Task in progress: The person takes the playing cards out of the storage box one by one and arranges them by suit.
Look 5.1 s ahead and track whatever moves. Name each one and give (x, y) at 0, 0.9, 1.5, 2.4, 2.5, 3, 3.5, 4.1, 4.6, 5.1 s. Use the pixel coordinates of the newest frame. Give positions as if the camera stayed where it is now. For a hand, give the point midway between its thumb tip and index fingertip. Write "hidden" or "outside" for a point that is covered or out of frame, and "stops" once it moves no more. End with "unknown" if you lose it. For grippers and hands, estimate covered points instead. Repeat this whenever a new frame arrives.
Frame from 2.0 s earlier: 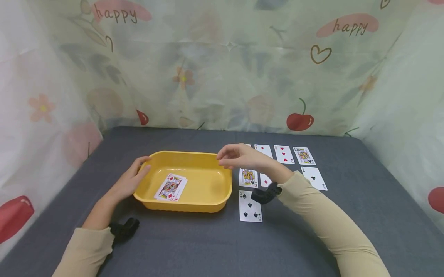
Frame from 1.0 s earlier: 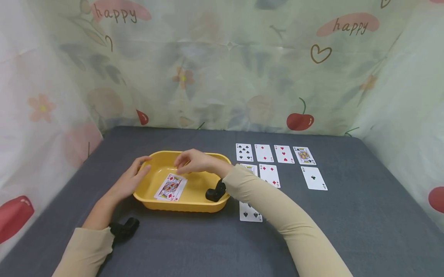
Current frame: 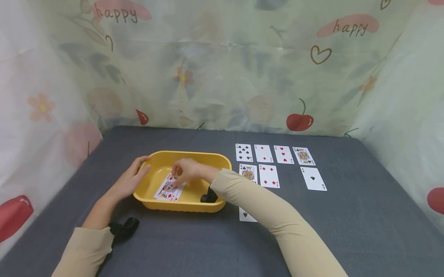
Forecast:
king of diamonds playing card: (169, 187) (171, 188) (177, 184) (203, 168) (208, 167) (229, 165) (242, 165) (258, 172) (271, 185) (276, 199)
right hand: (176, 179) (179, 180) (181, 169) (209, 152) (214, 151) (235, 149) (248, 151) (263, 157) (273, 170) (274, 182)

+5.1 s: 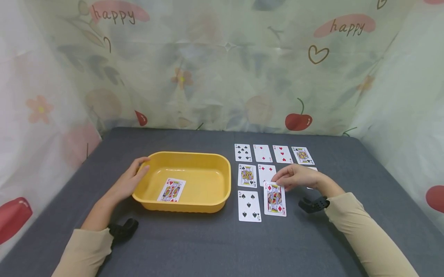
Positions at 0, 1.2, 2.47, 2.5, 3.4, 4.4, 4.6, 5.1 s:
right hand: (273, 181) (260, 171) (183, 161) (183, 161) (176, 177) (178, 184) (176, 180) (178, 171)

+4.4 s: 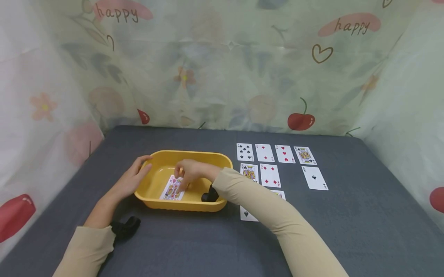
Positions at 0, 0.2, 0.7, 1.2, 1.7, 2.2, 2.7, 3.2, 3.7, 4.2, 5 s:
king of hearts playing card: (173, 188) (172, 187) (175, 183) (188, 174) (201, 167) (222, 162) (241, 162) (263, 163) (285, 165) (294, 171) (291, 175)
right hand: (180, 182) (178, 179) (180, 170) (190, 160) (205, 152) (224, 146) (242, 146) (262, 147) (284, 149) (291, 155) (289, 160)

